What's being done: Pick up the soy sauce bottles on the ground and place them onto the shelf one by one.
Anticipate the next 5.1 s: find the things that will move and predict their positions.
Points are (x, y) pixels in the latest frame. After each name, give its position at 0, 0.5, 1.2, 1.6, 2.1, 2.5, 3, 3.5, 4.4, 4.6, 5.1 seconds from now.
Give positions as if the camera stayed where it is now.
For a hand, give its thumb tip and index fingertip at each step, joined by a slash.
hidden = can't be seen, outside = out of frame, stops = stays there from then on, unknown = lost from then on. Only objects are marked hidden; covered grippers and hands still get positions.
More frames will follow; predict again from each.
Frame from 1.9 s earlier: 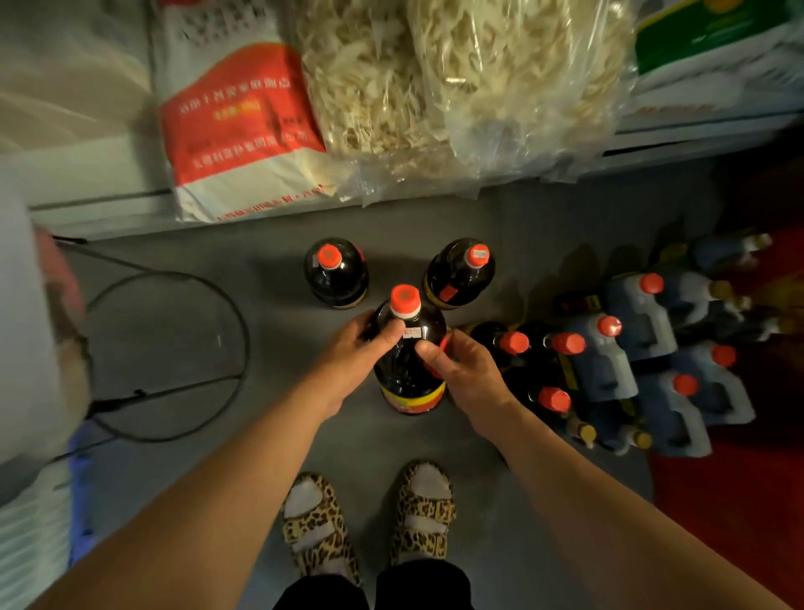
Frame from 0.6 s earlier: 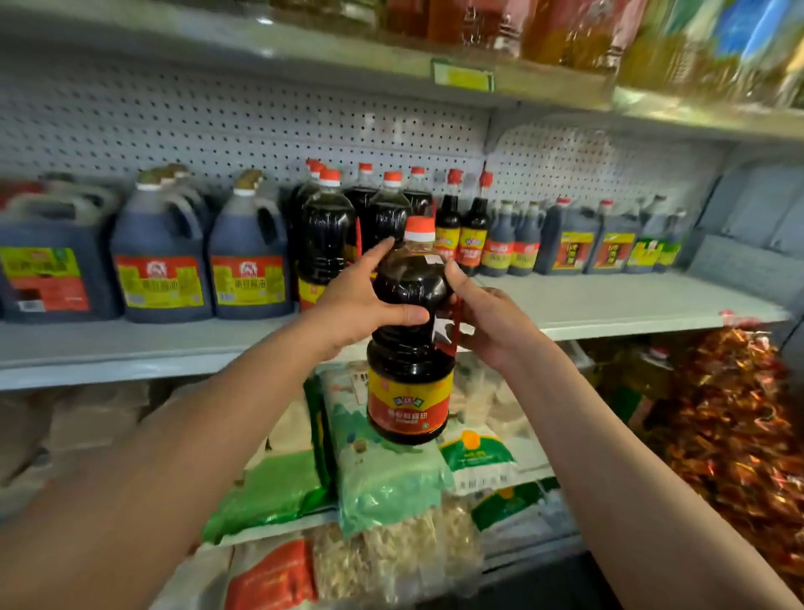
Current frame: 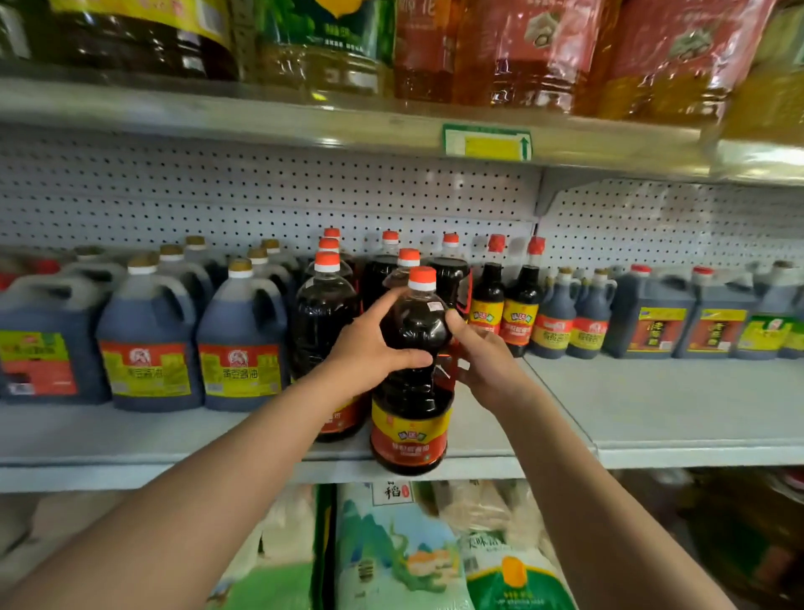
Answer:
large red-capped soy sauce bottle: (413, 375) (415, 373) (406, 351) stops
left hand: (436, 362)/(411, 286) (433, 363)/(410, 281) (423, 342)/(394, 278) (424, 340)/(393, 271) (392, 422)/(384, 366) outside/(277, 575) outside outside outside outside outside
right hand: (444, 316)/(430, 330) (414, 444)/(438, 371) (407, 409)/(429, 350) (409, 411)/(432, 353) (421, 449)/(459, 395) outside/(401, 562) outside outside outside outside outside

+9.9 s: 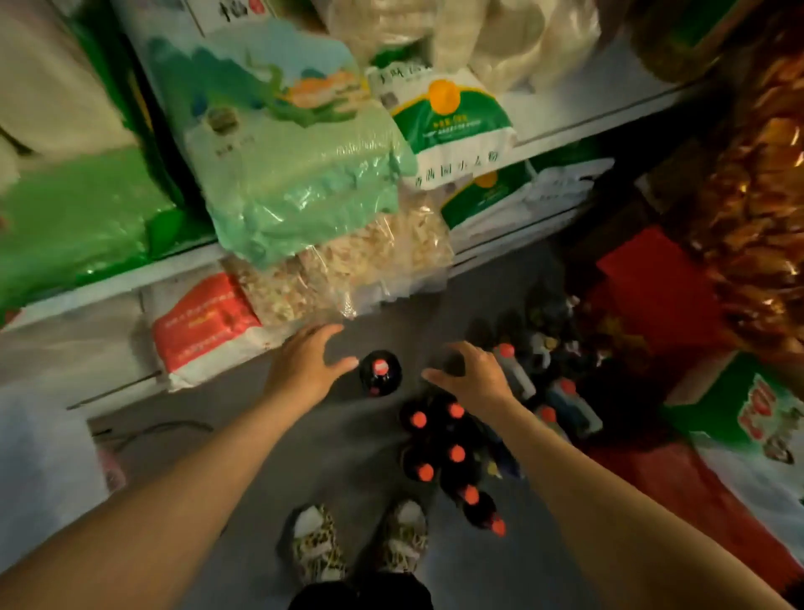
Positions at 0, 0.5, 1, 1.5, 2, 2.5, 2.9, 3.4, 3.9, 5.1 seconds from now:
large red-capped soy sauce bottle: (379, 372) (379, 372) (379, 372) (355, 370) (349, 390) (348, 406) (407, 309) hidden hidden hidden
left hand: (355, 363)/(339, 329) (373, 363)/(369, 344) (351, 356)/(367, 360) (358, 379)/(355, 343) (355, 380)/(353, 362) (354, 360)/(346, 352) unknown
right hand: (423, 374)/(444, 355) (368, 389)/(395, 376) (358, 395)/(388, 372) (357, 384)/(372, 364) (351, 392)/(359, 386) (348, 384)/(365, 389) (463, 100)/(439, 210) unknown

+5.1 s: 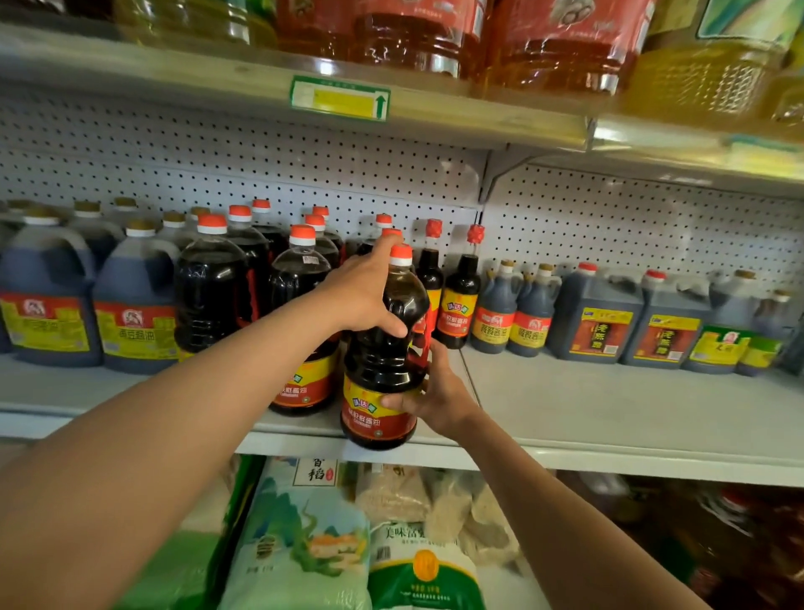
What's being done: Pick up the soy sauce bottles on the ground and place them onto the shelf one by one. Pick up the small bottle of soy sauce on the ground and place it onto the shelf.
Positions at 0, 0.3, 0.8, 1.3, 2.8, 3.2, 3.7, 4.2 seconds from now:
large red-capped soy sauce bottle: (387, 352) (383, 345) (377, 333) (377, 337) hidden hidden hidden hidden
left hand: (404, 337)/(400, 238) (399, 330)/(394, 236) (393, 313)/(387, 229) (397, 319)/(376, 219) outside outside outside outside
right hand: (384, 404)/(414, 339) (380, 394)/(410, 336) (376, 377)/(403, 323) (383, 378)/(416, 330) outside outside outside outside

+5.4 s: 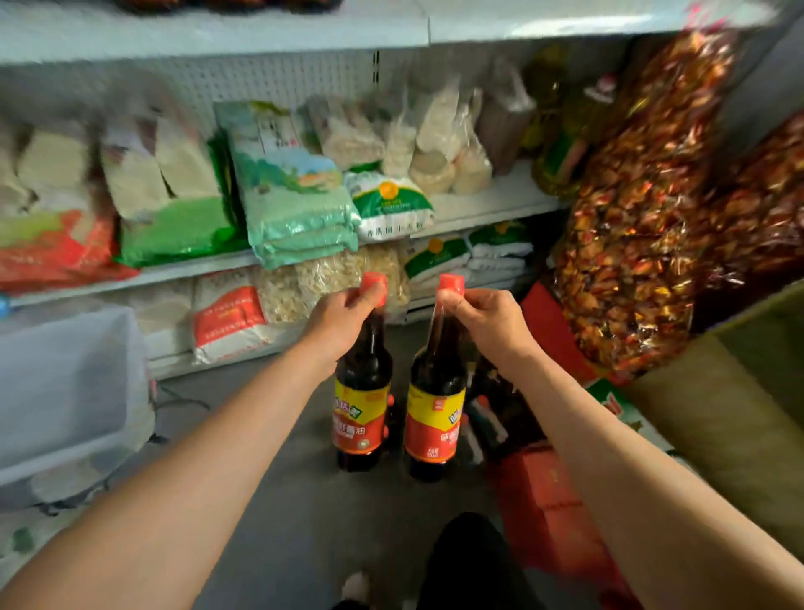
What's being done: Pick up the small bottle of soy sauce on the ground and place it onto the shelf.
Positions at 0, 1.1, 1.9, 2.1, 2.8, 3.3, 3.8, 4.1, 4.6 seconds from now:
small slim soy sauce bottle: (363, 384) outside outside outside outside outside outside outside outside
small slim soy sauce bottle: (437, 387) outside outside outside outside outside outside outside outside
left hand: (386, 277)/(383, 301) outside outside outside outside outside outside outside outside
right hand: (439, 289)/(455, 322) outside outside outside outside outside outside outside outside

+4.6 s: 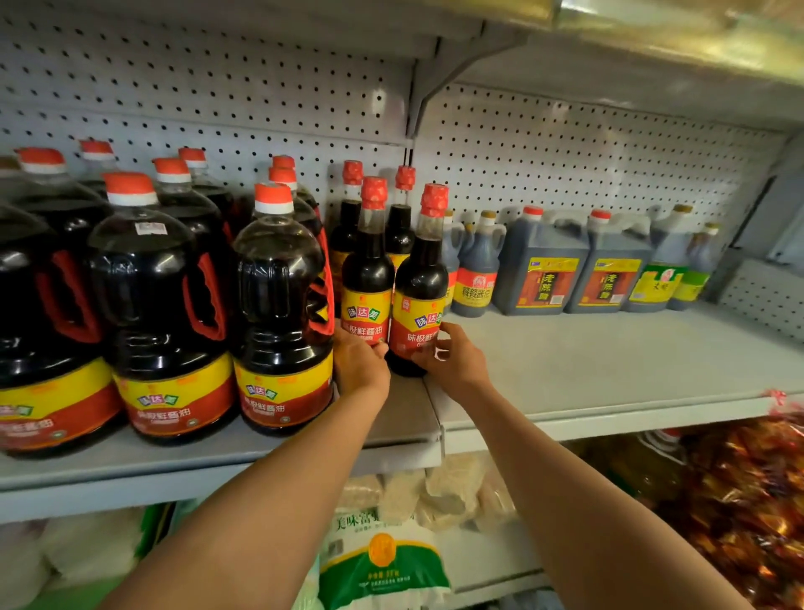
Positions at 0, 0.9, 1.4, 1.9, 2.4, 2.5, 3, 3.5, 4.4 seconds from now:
small slim soy sauce bottle: (367, 283) (361, 250) stops
small slim soy sauce bottle: hidden hidden outside outside outside outside outside outside (385, 387)
small slim soy sauce bottle: hidden hidden outside outside outside outside outside outside (492, 381)
left hand: (381, 345)/(341, 322) outside outside outside outside outside outside outside (410, 223)/(393, 227)
right hand: (410, 353)/(438, 326) outside/(517, 593) outside outside outside outside outside outside (528, 239)/(522, 242)

